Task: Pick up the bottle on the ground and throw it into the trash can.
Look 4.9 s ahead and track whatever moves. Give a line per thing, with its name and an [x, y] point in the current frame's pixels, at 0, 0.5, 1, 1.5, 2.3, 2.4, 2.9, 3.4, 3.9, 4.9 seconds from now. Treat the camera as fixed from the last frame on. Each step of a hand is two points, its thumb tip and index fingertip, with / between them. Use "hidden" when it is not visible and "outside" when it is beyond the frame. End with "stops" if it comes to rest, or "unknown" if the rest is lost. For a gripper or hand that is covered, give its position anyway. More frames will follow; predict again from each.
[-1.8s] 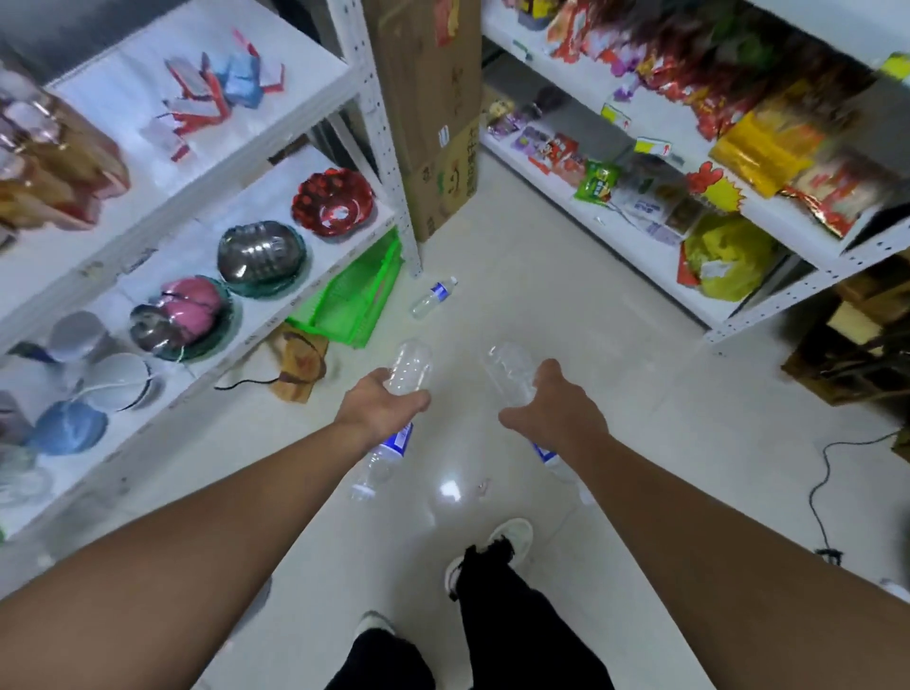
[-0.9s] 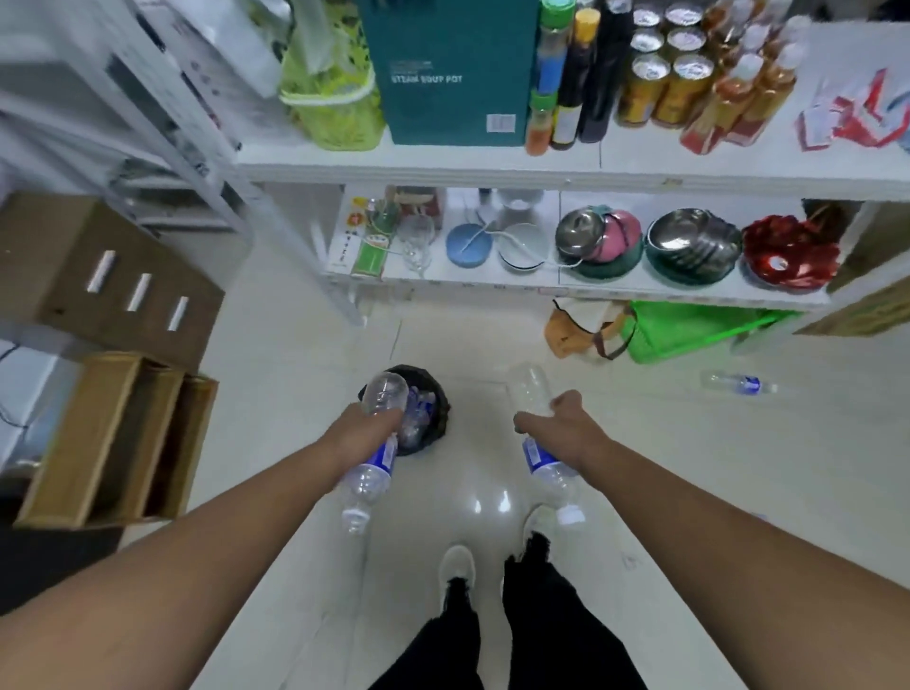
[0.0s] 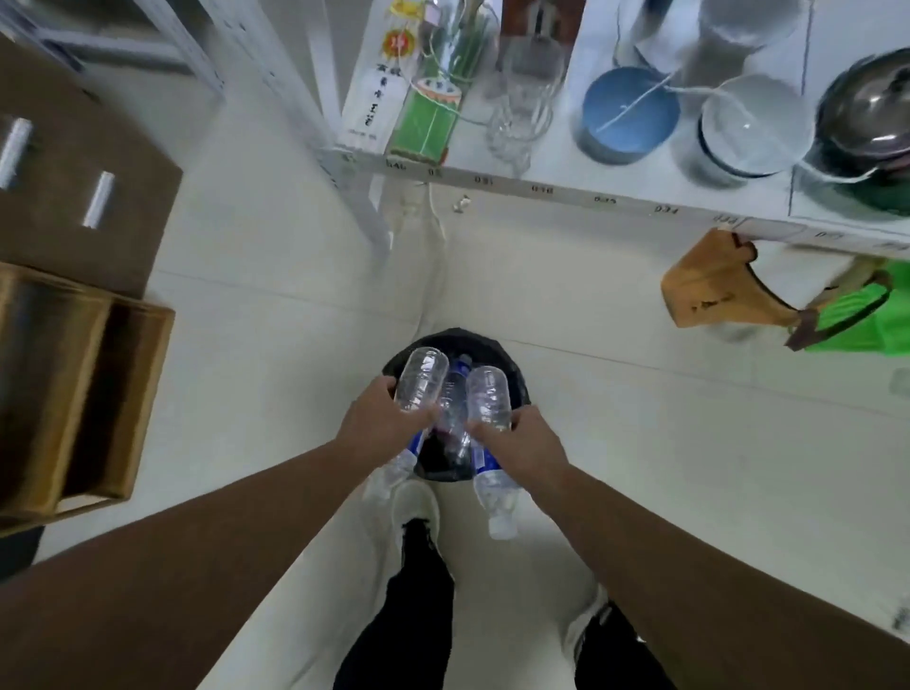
clear bottle with blue label and white cap: [409, 420] [424, 392] [408, 398] stops
clear bottle with blue label and white cap: [492, 444] [492, 415] stops
left hand: [447, 404]/[407, 388] [454, 403]/[431, 370] [732, 470]/[658, 389] outside outside outside outside outside outside outside
right hand: [468, 422]/[497, 431] [524, 421]/[553, 420] [821, 548]/[832, 530] outside outside outside outside outside outside unknown

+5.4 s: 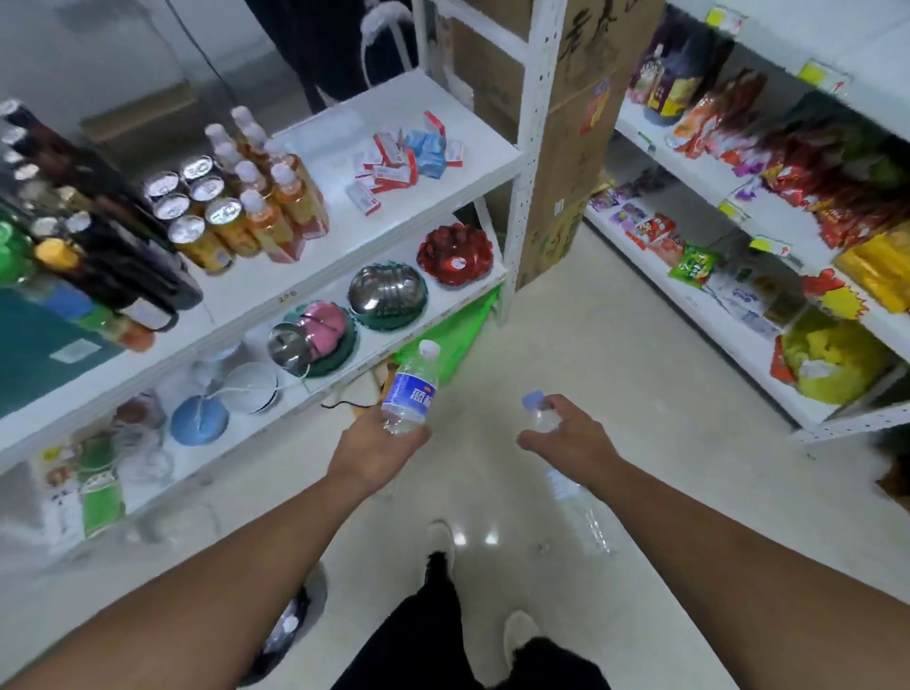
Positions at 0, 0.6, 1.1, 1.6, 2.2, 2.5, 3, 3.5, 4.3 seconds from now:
clear bottle with blue label and white cap: [407, 403] outside outside outside [224, 630] stops
clear bottle with white label and blue cap: [569, 478] [441, 614] outside outside [259, 616] [249, 614] stops
left hand: [430, 427]/[404, 427] outside outside outside [219, 641]/[197, 646] [205, 643]/[186, 641] [208, 609]/[192, 592] [300, 619]/[291, 568] [576, 639]/[543, 572]
right hand: [518, 436]/[532, 409] [366, 608]/[392, 543] outside outside/[169, 684] [224, 608]/[251, 586] [246, 594]/[257, 584] [247, 580]/[272, 541] [384, 626]/[430, 585] [621, 684]/[649, 664]

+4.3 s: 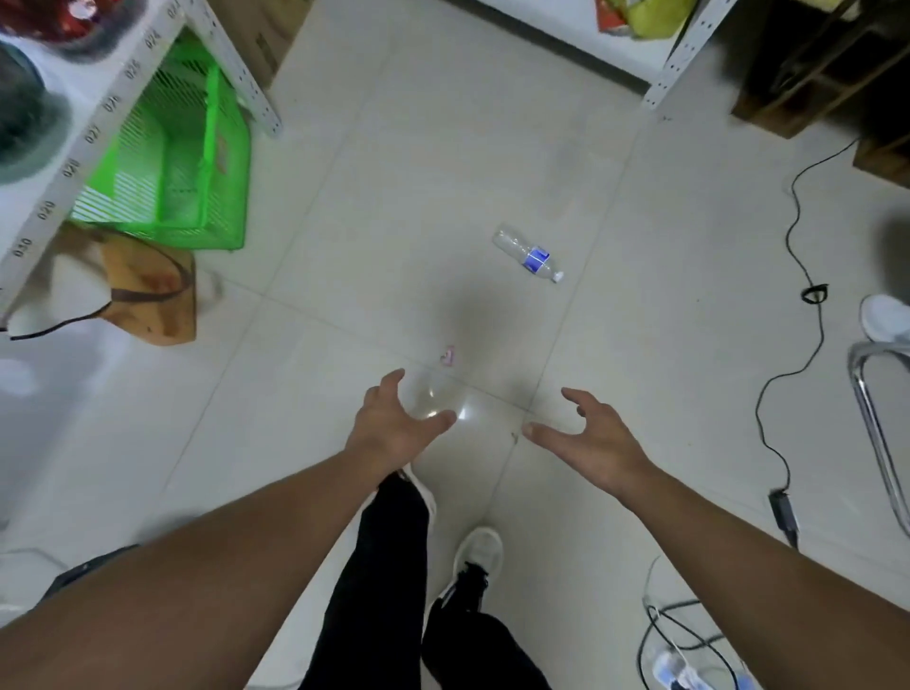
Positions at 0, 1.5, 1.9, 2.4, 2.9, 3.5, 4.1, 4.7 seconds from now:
clear bottle with blue label and white cap: [528, 253] [562, 216] [586, 76] [244, 147] outside outside [60, 619] [67, 618]
small pink wrapper: [448, 356] hidden hidden hidden outside outside outside hidden
left hand: [459, 408]/[402, 363] [471, 230]/[468, 231] [394, 160]/[385, 164] outside/[74, 513] outside outside outside outside
right hand: [525, 421]/[559, 383] [555, 249]/[580, 237] [598, 141]/[623, 115] [350, 261]/[356, 151] outside outside [71, 628]/[82, 602] [79, 634]/[91, 582]

